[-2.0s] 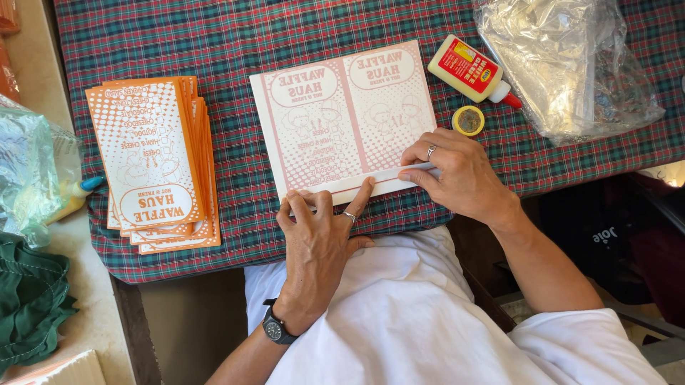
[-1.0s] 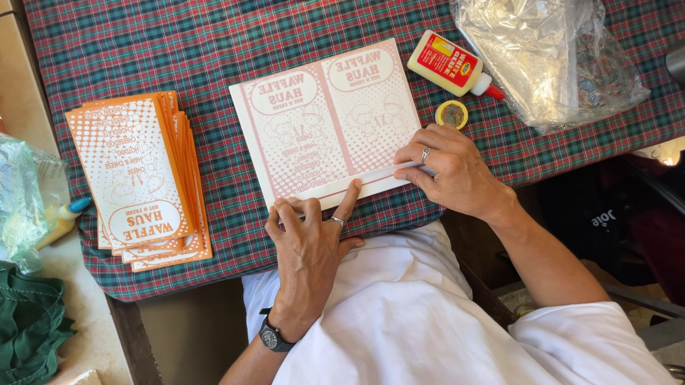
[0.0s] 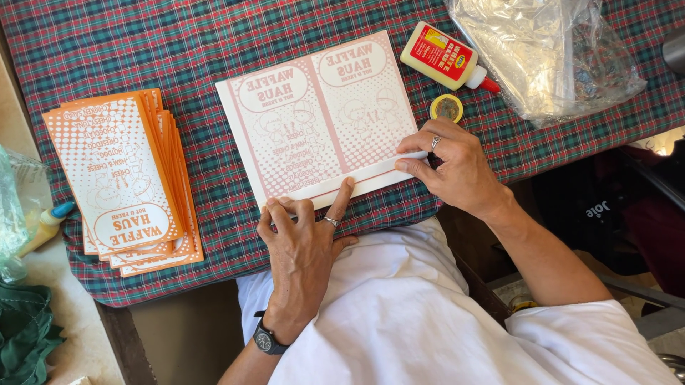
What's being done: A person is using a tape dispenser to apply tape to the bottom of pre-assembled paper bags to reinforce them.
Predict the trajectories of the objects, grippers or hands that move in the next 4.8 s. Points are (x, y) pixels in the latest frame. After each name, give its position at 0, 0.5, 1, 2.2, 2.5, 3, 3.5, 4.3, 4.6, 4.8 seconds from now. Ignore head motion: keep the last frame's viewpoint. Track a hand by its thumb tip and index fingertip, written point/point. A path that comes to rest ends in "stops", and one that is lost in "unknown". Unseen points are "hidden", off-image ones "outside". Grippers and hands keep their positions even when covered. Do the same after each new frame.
small round yellow cap: (446, 109) (446, 109) (446, 109) (422, 159) (370, 181) (386, 171) (405, 161) (362, 183) (332, 195) (335, 189)
left hand: (354, 239)/(353, 181) (355, 236)/(352, 181) (353, 238)/(352, 181) (346, 239)/(348, 179) (344, 239)/(344, 179) (342, 240)/(345, 179) (344, 239)/(346, 177) (348, 239)/(345, 179) (349, 234)/(318, 187) (348, 235)/(308, 188)
right hand: (396, 157)/(395, 152) (400, 156)/(400, 153) (403, 152)/(406, 150) (411, 171)/(403, 153) (366, 194)/(356, 180) (382, 187)/(374, 172) (398, 177)/(389, 160) (358, 197)/(347, 182) (327, 206)/(315, 189) (335, 204)/(321, 177)

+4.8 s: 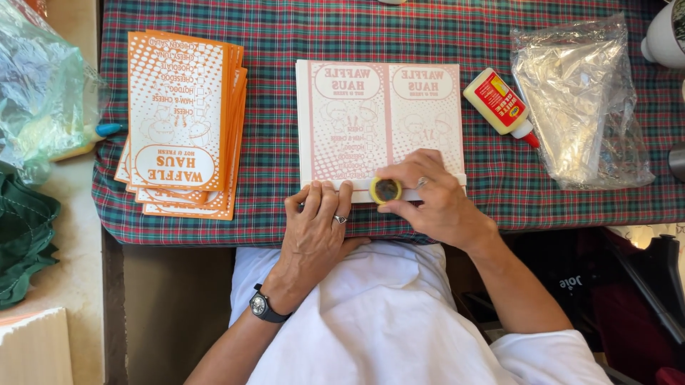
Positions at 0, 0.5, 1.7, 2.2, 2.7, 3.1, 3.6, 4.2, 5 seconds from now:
small round yellow cap: (385, 189) (345, 185) (272, 176) (276, 171) (264, 174) stops
Waffle Haus printed paper bag sheet: (382, 127) (379, 125) (383, 128) (380, 129) (380, 133) (382, 134) (378, 141) (373, 110) (374, 113)
left hand: (369, 238)/(352, 182) (378, 236)/(363, 181) (279, 183)/(278, 172) (284, 183)/(286, 173) (297, 187)/(294, 203) (298, 191)/(288, 212) (320, 210)/(326, 180) (366, 186)/(370, 188) (410, 193)/(403, 184)
right hand: (378, 203)/(377, 174) (347, 210)/(360, 172) (380, 205)/(382, 188) (376, 206)/(380, 190) (376, 207)/(379, 190) (372, 199)/(381, 193) (373, 195)/(372, 206) (429, 174)/(426, 174) (429, 179)/(429, 182)

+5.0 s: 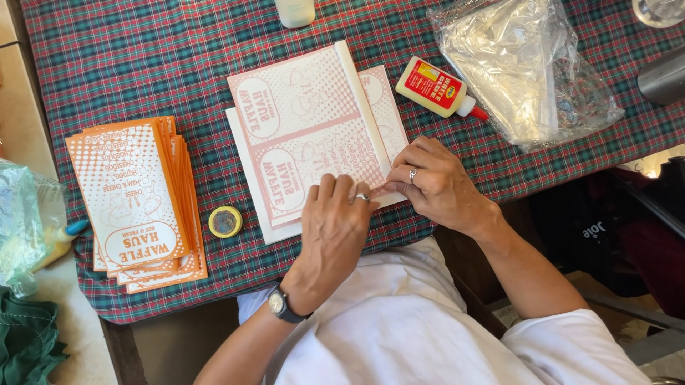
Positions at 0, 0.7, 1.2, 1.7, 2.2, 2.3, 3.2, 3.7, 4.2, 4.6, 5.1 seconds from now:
left hand: (370, 198)/(362, 191) (378, 179)/(367, 183) (376, 180)/(366, 185) (375, 180)/(366, 184) (373, 180)/(366, 173) (374, 180)/(365, 172) (348, 193)/(335, 200) (327, 205)/(305, 209) (296, 203)/(290, 216) stops
right hand: (385, 179)/(386, 182) (396, 173)/(393, 173) (396, 173)/(398, 176) (395, 175)/(398, 176) (411, 185)/(392, 192) (412, 186)/(395, 192) (379, 218)/(368, 192) (376, 218)/(367, 190) (368, 222)/(350, 196) stops

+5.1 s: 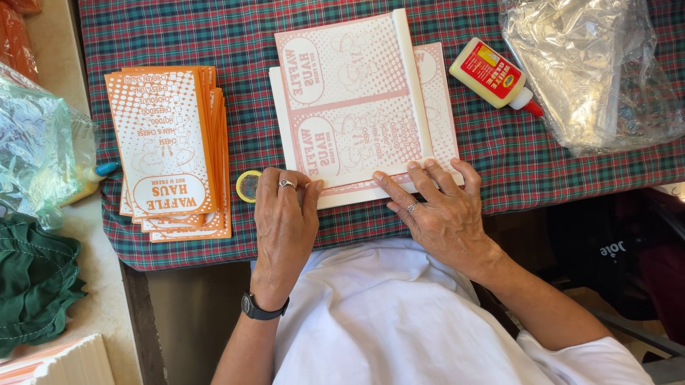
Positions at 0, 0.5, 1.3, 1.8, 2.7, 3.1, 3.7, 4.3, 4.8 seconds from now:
small round yellow cap: (250, 186) (250, 186) (250, 186) (275, 181) (279, 189) hidden hidden (391, 179) (377, 182)
left hand: (313, 178)/(307, 186) (322, 198)/(338, 187) (318, 192)/(315, 183) (288, 183)/(269, 150) (287, 192)/(282, 178) (379, 185)/(373, 171) (381, 187)/(377, 174) (406, 184)/(396, 168) (372, 212)/(353, 185)
right hand: (391, 204)/(375, 178) (392, 202)/(376, 178) (393, 202)/(380, 178) (392, 200)/(379, 178) (392, 198)/(379, 178) (402, 196)/(416, 156) (401, 194)/(417, 150) (388, 213)/(400, 160) (357, 195)/(376, 182)

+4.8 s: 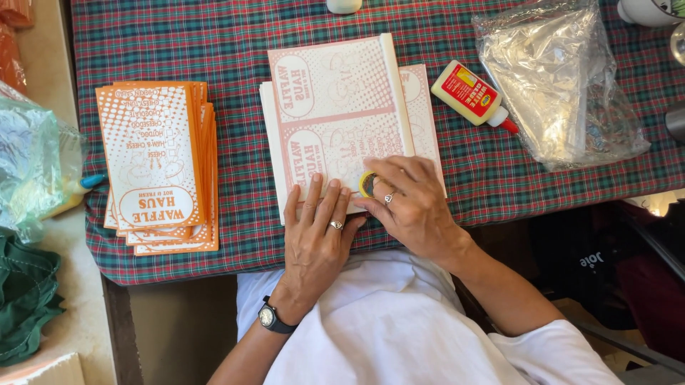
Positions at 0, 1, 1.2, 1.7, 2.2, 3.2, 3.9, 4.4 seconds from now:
small round yellow cap: (371, 185) (457, 162) (410, 168) (416, 153) stops
Waffle Haus printed paper bag sheet: (341, 118) (331, 131) (327, 134) (314, 159) (316, 206) (322, 232) (325, 233) (337, 228)
left hand: (366, 215)/(347, 189) (335, 211)/(324, 203) (383, 216)/(388, 202) (371, 215)/(377, 211) (342, 216)/(351, 209) (312, 196)/(312, 194) (314, 204)/(316, 200) (322, 206)/(320, 206)
right hand: (352, 199)/(369, 186) (437, 165)/(453, 156) (388, 175)/(403, 163) (410, 155)/(416, 157) (384, 204)/(378, 184) (375, 239)/(375, 237) (384, 229)/(381, 233) (384, 231)/(390, 199)

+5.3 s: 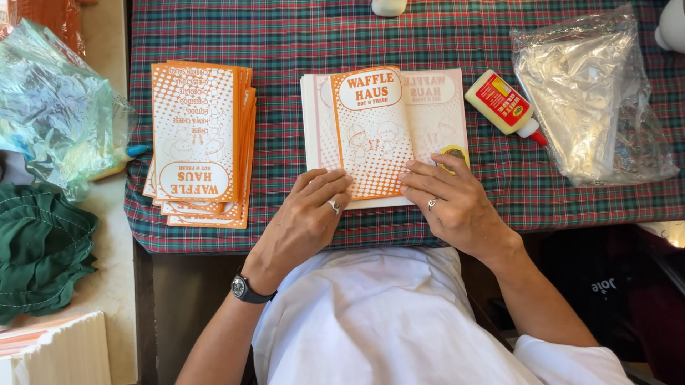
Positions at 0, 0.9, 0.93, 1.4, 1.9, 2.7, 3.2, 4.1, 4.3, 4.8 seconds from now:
small round yellow cap: (453, 157) (453, 157) (453, 157) (453, 157) (405, 183) (456, 169) (409, 116) (462, 163) (409, 181) (508, 147)
Waffle Haus printed paper bag sheet: (374, 133) (373, 134) (373, 135) (373, 133) (373, 134) (377, 129) (377, 131) (378, 133) (379, 135) (362, 146)
left hand: (344, 194)/(350, 200) (335, 194)/(345, 198) (339, 194)/(347, 197) (352, 189)/(354, 189) (353, 190)/(354, 192) (357, 187)/(358, 186) (350, 185)/(377, 190) (355, 189)/(357, 156) (355, 192)/(358, 159) (374, 236)/(372, 189)
right hand: (410, 188)/(399, 192) (407, 191)/(399, 193) (407, 190)/(399, 194) (412, 192)/(402, 190) (390, 194)/(391, 183) (445, 180)/(453, 172) (390, 126)/(407, 117) (448, 175)/(460, 164) (397, 192)/(405, 180) (498, 142)/(507, 137)

